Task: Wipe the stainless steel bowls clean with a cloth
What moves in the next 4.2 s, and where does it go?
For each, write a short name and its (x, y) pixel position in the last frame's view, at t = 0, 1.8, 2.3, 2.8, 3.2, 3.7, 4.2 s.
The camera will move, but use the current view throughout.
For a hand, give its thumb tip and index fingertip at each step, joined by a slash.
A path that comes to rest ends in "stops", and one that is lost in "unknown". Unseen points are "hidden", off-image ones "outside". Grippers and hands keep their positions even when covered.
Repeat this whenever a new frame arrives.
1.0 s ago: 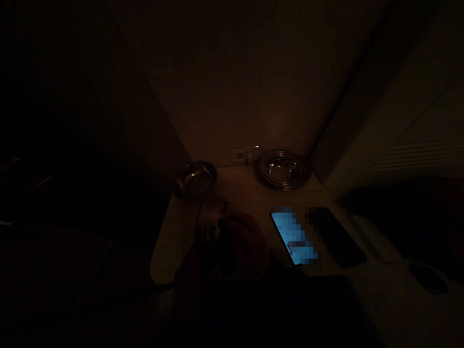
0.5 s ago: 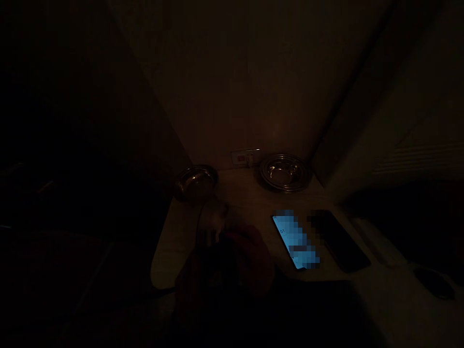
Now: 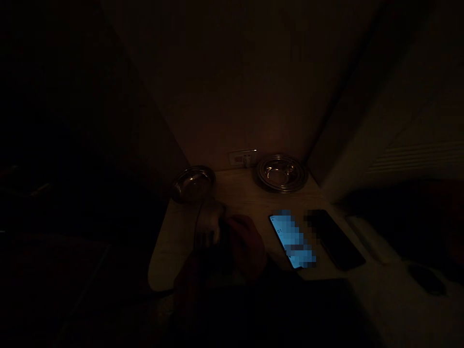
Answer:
stainless steel bowl: (210, 235) (224, 237) (218, 239) (219, 237) (215, 238) (219, 235) (207, 238)
dark cloth: (225, 240) (225, 244) (229, 247) (232, 243) (225, 255) (230, 246) (224, 245)
left hand: (198, 253)/(203, 242) (213, 263)/(219, 252) (205, 260)/(208, 248) (204, 257)/(205, 244) (203, 257)/(207, 245) (204, 258)/(210, 245) (194, 259)/(198, 245)
right hand: (233, 236)/(221, 224) (222, 246)/(210, 232) (237, 236)/(225, 226) (245, 230)/(239, 216) (228, 257)/(223, 236) (235, 246)/(229, 239) (218, 263)/(222, 249)

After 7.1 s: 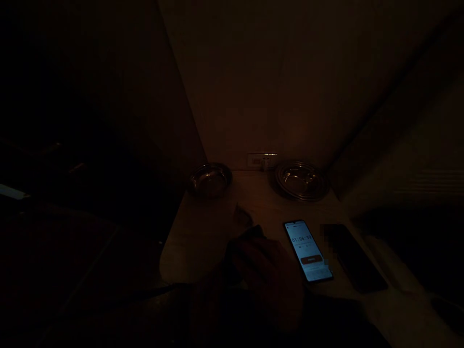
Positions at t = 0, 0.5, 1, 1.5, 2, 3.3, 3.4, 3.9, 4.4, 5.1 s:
stainless steel bowl: (239, 239) (237, 237) (235, 234) (233, 238) (225, 238) (230, 240) (233, 239) (234, 237) (237, 238) (239, 239)
dark cloth: (245, 242) (239, 230) (245, 240) (251, 256) (244, 256) (249, 255) (250, 253) (245, 240) (251, 235) (251, 232)
right hand: (243, 251)/(231, 242) (239, 246)/(228, 238) (242, 261)/(229, 253) (251, 282)/(243, 265) (242, 279)/(236, 259) (247, 277)/(240, 256) (250, 279)/(236, 262) (243, 257)/(232, 242) (242, 250)/(229, 237) (243, 250)/(232, 235)

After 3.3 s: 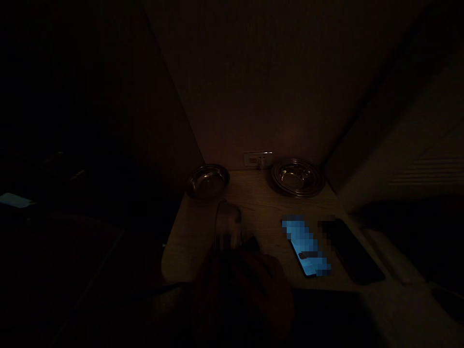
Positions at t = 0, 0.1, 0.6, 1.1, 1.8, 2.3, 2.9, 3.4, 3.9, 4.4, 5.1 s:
stainless steel bowl: (229, 239) (231, 238) (232, 236) (235, 236) (237, 238) (238, 239) (239, 242) (235, 240) (227, 237) stops
dark cloth: (246, 251) (246, 249) (241, 237) (246, 232) (247, 229) (245, 221) (247, 226) (259, 241) (266, 250) (254, 255) (245, 252)
left hand: (224, 275)/(218, 258) (226, 280)/(220, 264) (225, 261)/(226, 247) (229, 263)/(228, 249) (229, 267)/(229, 253) (226, 268)/(226, 254) (224, 266)/(225, 253) (219, 257)/(219, 246) (211, 250)/(210, 241) (210, 246)/(210, 241) (211, 243)/(213, 239)
right hand: (244, 272)/(237, 253) (246, 274)/(233, 259) (239, 254)/(229, 239) (238, 247)/(226, 234) (239, 246)/(228, 233) (239, 239)/(228, 231) (249, 215)/(240, 210) (263, 226)/(255, 219) (268, 238)/(260, 229) (260, 250)/(250, 239) (255, 255)/(246, 243)

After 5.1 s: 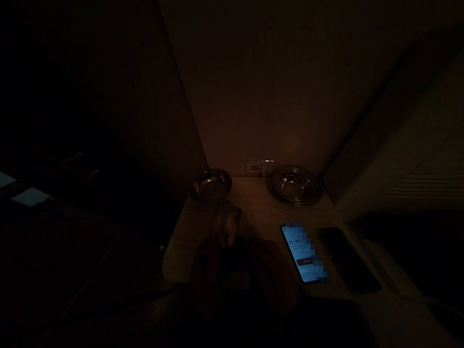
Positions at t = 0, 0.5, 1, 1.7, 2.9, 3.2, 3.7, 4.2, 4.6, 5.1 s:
stainless steel bowl: (227, 240) (229, 239) (230, 238) (232, 238) (231, 238) (234, 239) (237, 238) (240, 240) (238, 237) (233, 244)
dark cloth: (245, 254) (247, 247) (247, 246) (246, 238) (247, 241) (251, 236) (251, 229) (251, 221) (250, 226) (242, 224)
left hand: (213, 244)/(214, 241) (220, 246)/(223, 242) (220, 246)/(224, 240) (222, 251)/(227, 243) (222, 254)/(225, 248) (225, 257)/(226, 252) (229, 262)/(230, 251) (230, 264)/(233, 255) (228, 263)/(229, 253) (220, 262)/(222, 250)
right hand: (255, 257)/(246, 246) (252, 257)/(244, 244) (243, 269)/(233, 254) (248, 252)/(236, 235) (249, 255)/(237, 242) (249, 253)/(238, 241) (240, 248)/(231, 238) (243, 237)/(235, 229) (237, 254)/(227, 244) (240, 213)/(234, 212)

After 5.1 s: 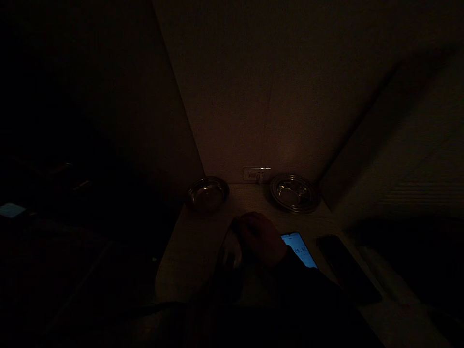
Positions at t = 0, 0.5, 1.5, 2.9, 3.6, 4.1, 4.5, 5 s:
stainless steel bowl: (231, 258) (236, 253) (239, 252) (235, 250) (233, 249) (232, 252) (234, 255) (234, 258)
dark cloth: (241, 236) (254, 244) (253, 244) (242, 237) (247, 244) (247, 258) (239, 250) (242, 251)
left hand: (219, 278)/(220, 264) (224, 271)/(224, 259) (229, 271)/(230, 260) (224, 272)/(226, 261) (220, 269)/(223, 259) (222, 273)/(224, 263) (224, 277)/(226, 267) (223, 280)/(225, 268)
right hand: (238, 225)/(232, 223) (258, 230)/(253, 222) (247, 256)/(239, 244) (234, 253)/(228, 246) (231, 283)/(222, 261) (242, 282)/(230, 269) (244, 253)/(235, 240) (247, 252)/(237, 239)

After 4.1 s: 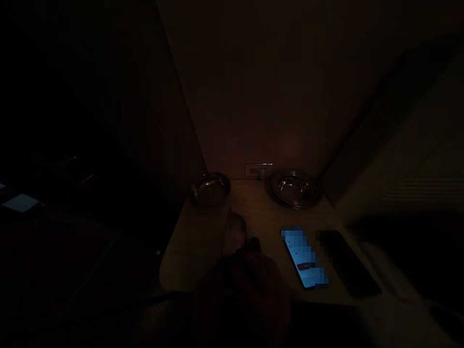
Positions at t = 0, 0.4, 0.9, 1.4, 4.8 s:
stainless steel bowl: (233, 245) (235, 248) (235, 250) (236, 243) (237, 254)
dark cloth: (248, 249) (240, 242) (243, 243) (251, 237) (250, 267)
left hand: (223, 264)/(226, 255) (225, 268)/(228, 259) (224, 271)/(227, 260) (220, 270)/(223, 261) (213, 246)/(223, 240)
right hand: (242, 272)/(232, 260) (245, 244)/(236, 232) (248, 244)/(238, 231) (236, 253)/(227, 241) (249, 284)/(240, 267)

